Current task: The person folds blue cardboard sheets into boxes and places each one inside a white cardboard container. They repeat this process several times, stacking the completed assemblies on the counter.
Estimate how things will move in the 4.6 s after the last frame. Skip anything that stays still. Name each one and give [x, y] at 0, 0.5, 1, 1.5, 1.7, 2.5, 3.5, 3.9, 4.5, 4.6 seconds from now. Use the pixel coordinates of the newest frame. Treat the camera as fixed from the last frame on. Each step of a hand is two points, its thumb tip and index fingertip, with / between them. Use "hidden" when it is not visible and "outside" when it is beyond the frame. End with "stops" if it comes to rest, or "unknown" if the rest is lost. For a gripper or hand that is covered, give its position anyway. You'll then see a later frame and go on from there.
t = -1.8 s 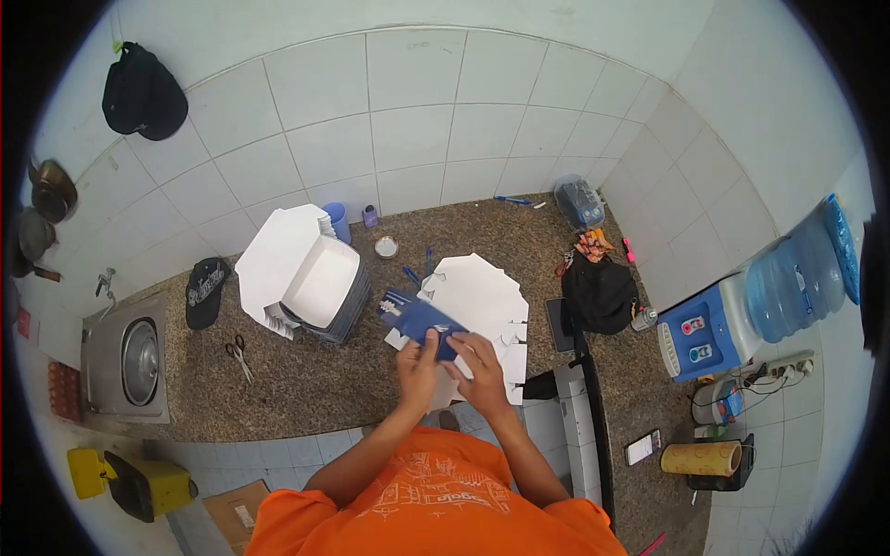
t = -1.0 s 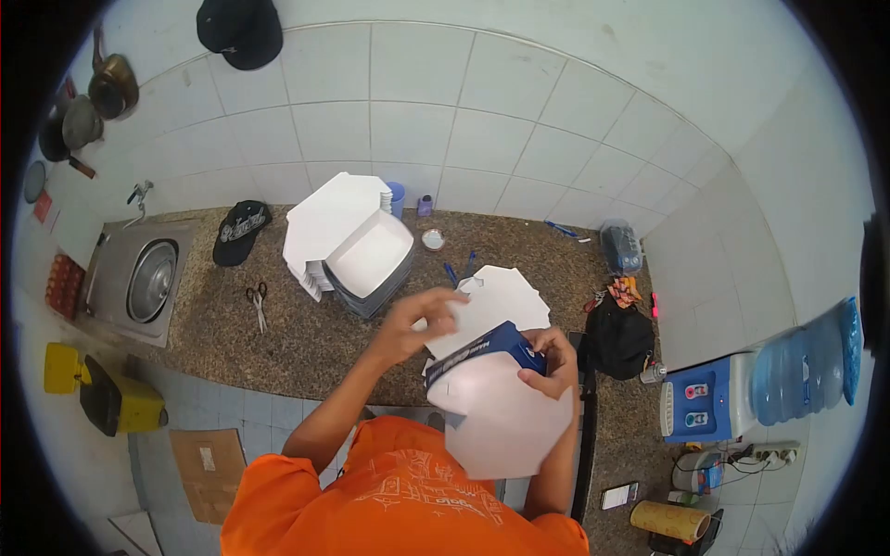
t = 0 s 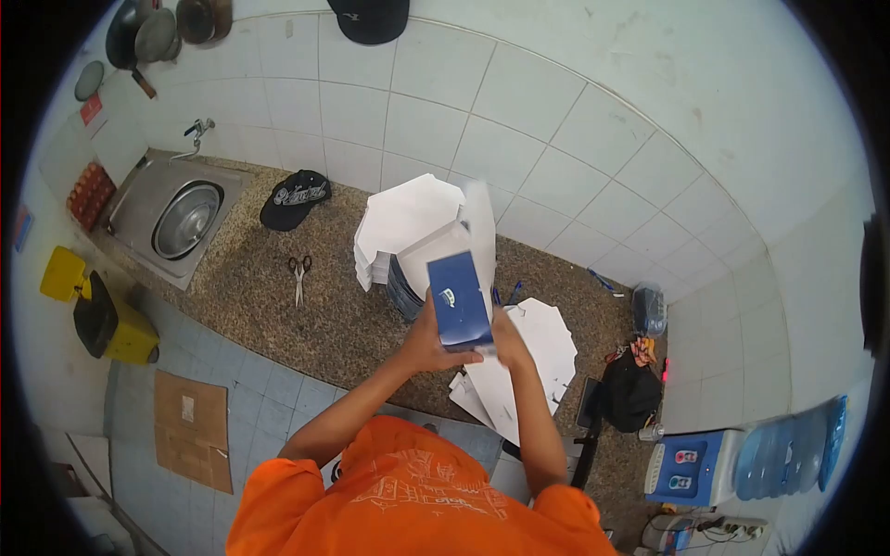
blue and white cardboard box: [463, 285] [430, 236] [430, 247] [428, 246] [433, 238] [427, 225] [427, 240] stops
blue and white cardboard box: [535, 359] [535, 359] [535, 359] [535, 359] [535, 359] [535, 359] [535, 359] [535, 359] [545, 341] [566, 332]
left hand: [474, 355]/[462, 301] [418, 308]/[420, 299] [417, 305]/[415, 301] [420, 306]/[411, 303] [423, 307]/[411, 304] [414, 294]/[387, 257] [438, 285]/[408, 256] [435, 288]/[410, 259] [449, 318]/[432, 295] [476, 346]/[467, 318]
right hand: [470, 316]/[467, 308] [460, 241]/[471, 230] [460, 246]/[467, 234] [450, 232]/[466, 219] [423, 314]/[430, 302] [400, 255]/[411, 255] [455, 207]/[460, 217] [470, 210]/[471, 213] [518, 383]/[515, 377] [540, 384]/[538, 377]

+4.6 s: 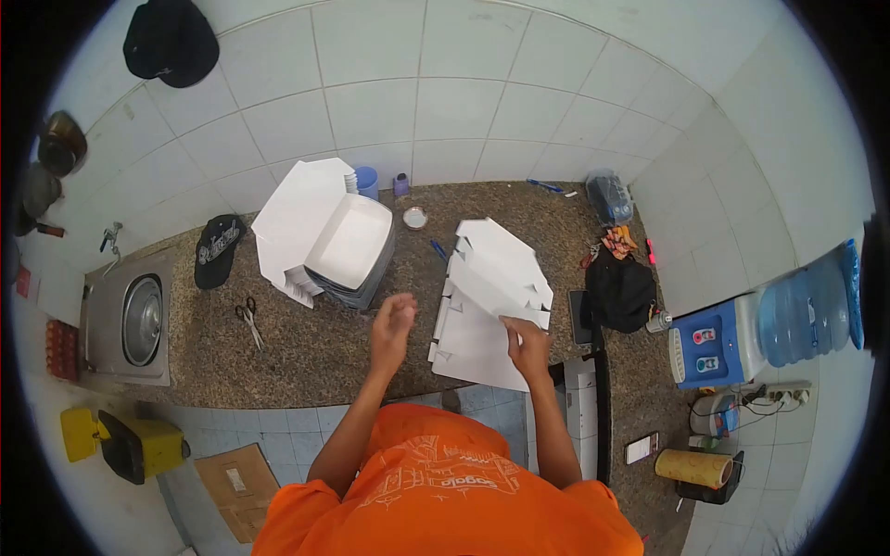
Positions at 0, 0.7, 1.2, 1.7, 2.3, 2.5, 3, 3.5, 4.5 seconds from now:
blue and white cardboard box: [498, 278] [507, 267] [503, 286] [515, 289] [496, 392] [480, 395] [476, 386] [479, 352] [460, 392]
left hand: [420, 322]/[401, 297] [503, 331]/[486, 307] [503, 294]/[507, 294] [506, 297]/[519, 302] [486, 362]/[491, 348] [465, 369]/[471, 342] [464, 350]/[464, 322] [438, 375]/[439, 370] [456, 374]/[462, 379]
right hand: [509, 330]/[504, 323] [467, 384]/[478, 342] [514, 352]/[526, 324] [505, 348]/[517, 323] [511, 347]/[508, 335] [476, 389]/[474, 377] [458, 405]/[478, 357] [522, 335]/[542, 314] [464, 361]/[455, 354]

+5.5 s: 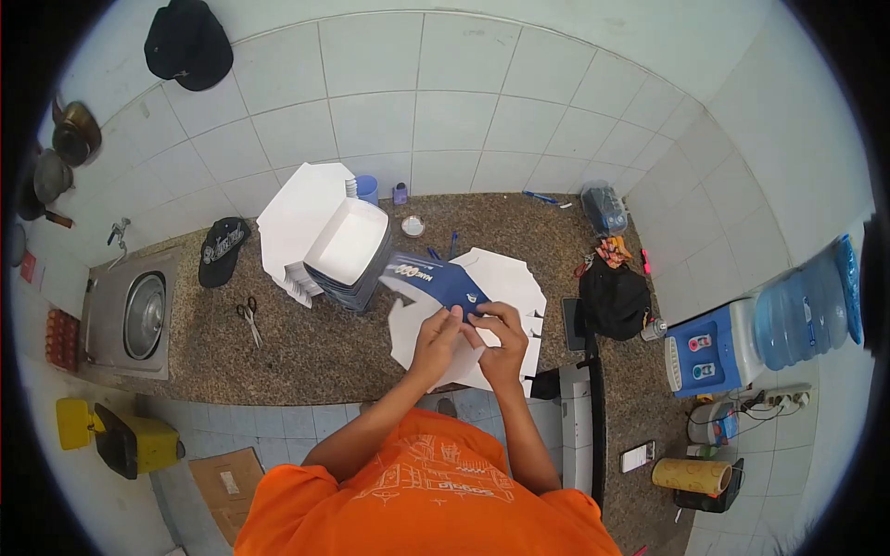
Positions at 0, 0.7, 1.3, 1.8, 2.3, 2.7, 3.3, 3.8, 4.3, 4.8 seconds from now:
blue and white cardboard box: [442, 299] [439, 329] [355, 266] [322, 223] [321, 228] [319, 226] [316, 219] [317, 228] [324, 229] [327, 225]
left hand: [454, 308]/[464, 327] [398, 345]/[416, 318] [382, 322]/[366, 283] [345, 292]/[337, 287] [335, 288]/[325, 291] [333, 292]/[310, 277] [335, 290]/[299, 266] [337, 289]/[300, 268] [350, 277]/[296, 263] [347, 274]/[305, 260]
right hand: [463, 330]/[470, 316] [523, 272]/[476, 279] [432, 252]/[421, 256] [362, 212]/[366, 198] [359, 204]/[364, 183] [332, 291]/[346, 276] [312, 264]/[316, 256] [305, 273]/[316, 270] [350, 186]/[361, 192] [382, 185]/[386, 186]

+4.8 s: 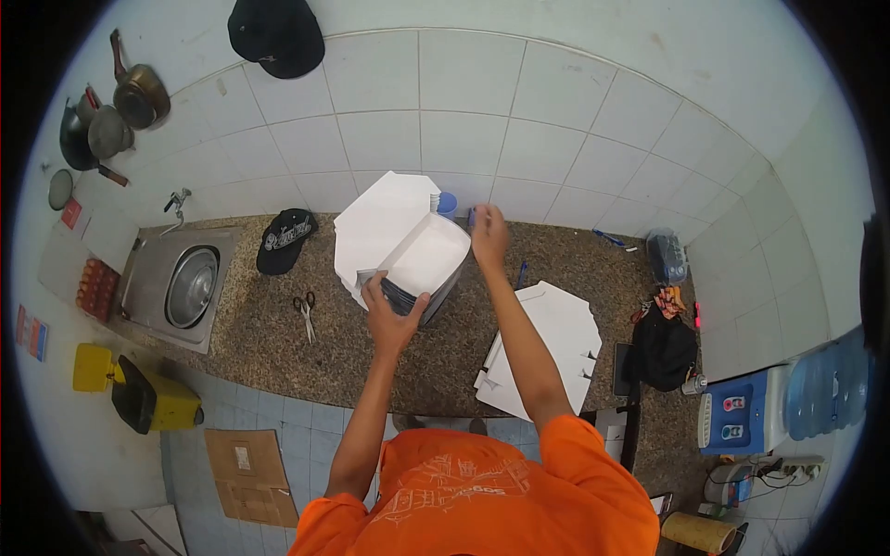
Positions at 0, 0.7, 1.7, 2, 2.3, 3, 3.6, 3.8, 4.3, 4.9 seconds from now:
blue and white cardboard box: [545, 347] [576, 332] [563, 351] [572, 325] [583, 335] [543, 428] [561, 368] [544, 367] [526, 432] [510, 383]
left hand: [426, 294]/[383, 272] [491, 348]/[484, 328] [546, 336]/[548, 330] [558, 336]/[567, 334] [564, 346]/[576, 349] [519, 399]/[532, 378] [479, 353]/[494, 343] [493, 379]/[499, 363] [500, 423]/[506, 428] [488, 363]/[492, 361]
right hand: [470, 210]/[472, 211] [569, 378]/[569, 369] [563, 395]/[579, 374] [573, 368]/[585, 347] [562, 373]/[575, 352] [538, 409]/[538, 402] [582, 385]/[585, 364] [577, 379]/[591, 363] [521, 439]/[511, 418] [512, 401]/[520, 391]

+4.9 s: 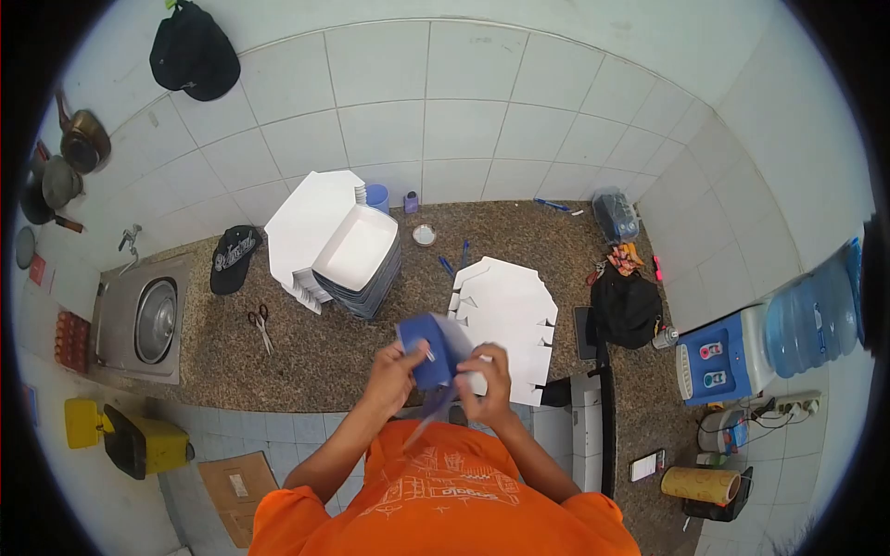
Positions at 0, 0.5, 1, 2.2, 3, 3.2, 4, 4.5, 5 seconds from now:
blue and white cardboard box: [435, 357] [434, 323] [467, 372] [335, 237] [330, 237] [316, 236] [317, 231] [309, 244] [333, 242]
left hand: [424, 343]/[430, 340] [431, 305]/[446, 324] [411, 326]/[423, 295] [358, 308]/[340, 278] [350, 298]/[338, 300] [350, 299]/[342, 302] [345, 296]/[309, 276] [357, 298]/[320, 277] [363, 296]/[358, 287]
right hand: [455, 378]/[461, 366] [452, 362]/[452, 345] [490, 358]/[505, 329] [377, 226]/[379, 214] [374, 216]/[376, 191] [345, 276]/[339, 258] [317, 275]/[323, 266] [324, 209]/[340, 206] [351, 199]/[363, 203]

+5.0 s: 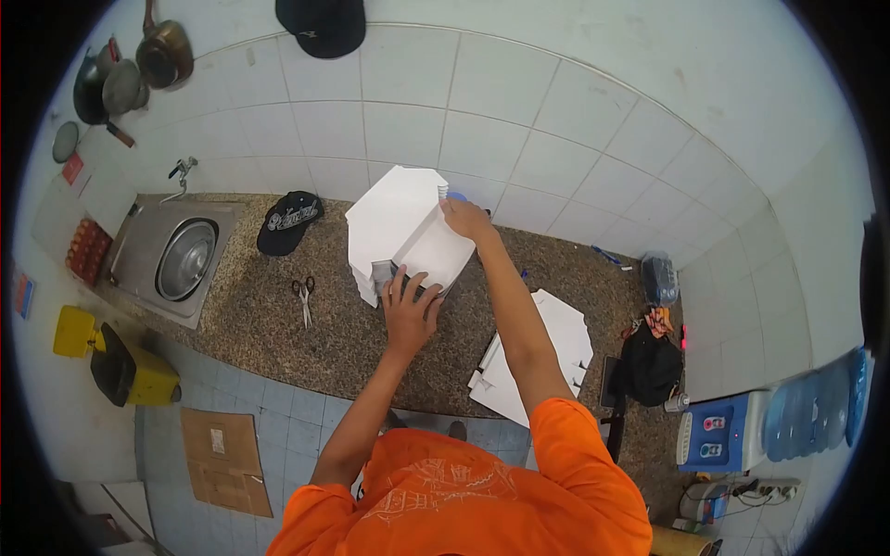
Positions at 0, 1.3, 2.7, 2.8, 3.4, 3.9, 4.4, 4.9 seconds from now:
blue and white cardboard box: [535, 353] [584, 336] [589, 329] [596, 345] [617, 321] [608, 314] [538, 414] [541, 398]
left hand: [439, 300]/[438, 290] [515, 341]/[508, 334] [551, 351]/[542, 336] [554, 336]/[552, 328] [593, 338]/[600, 342] [591, 355]/[596, 357] [513, 398]/[524, 372] [513, 381]/[524, 354]
right hand: [443, 202]/[449, 208] [564, 369]/[561, 372] [533, 396]/[548, 364] [556, 392]/[577, 367] [591, 376]/[611, 356] [585, 375]/[589, 358] [534, 407]/[535, 396] [506, 415]/[524, 381]

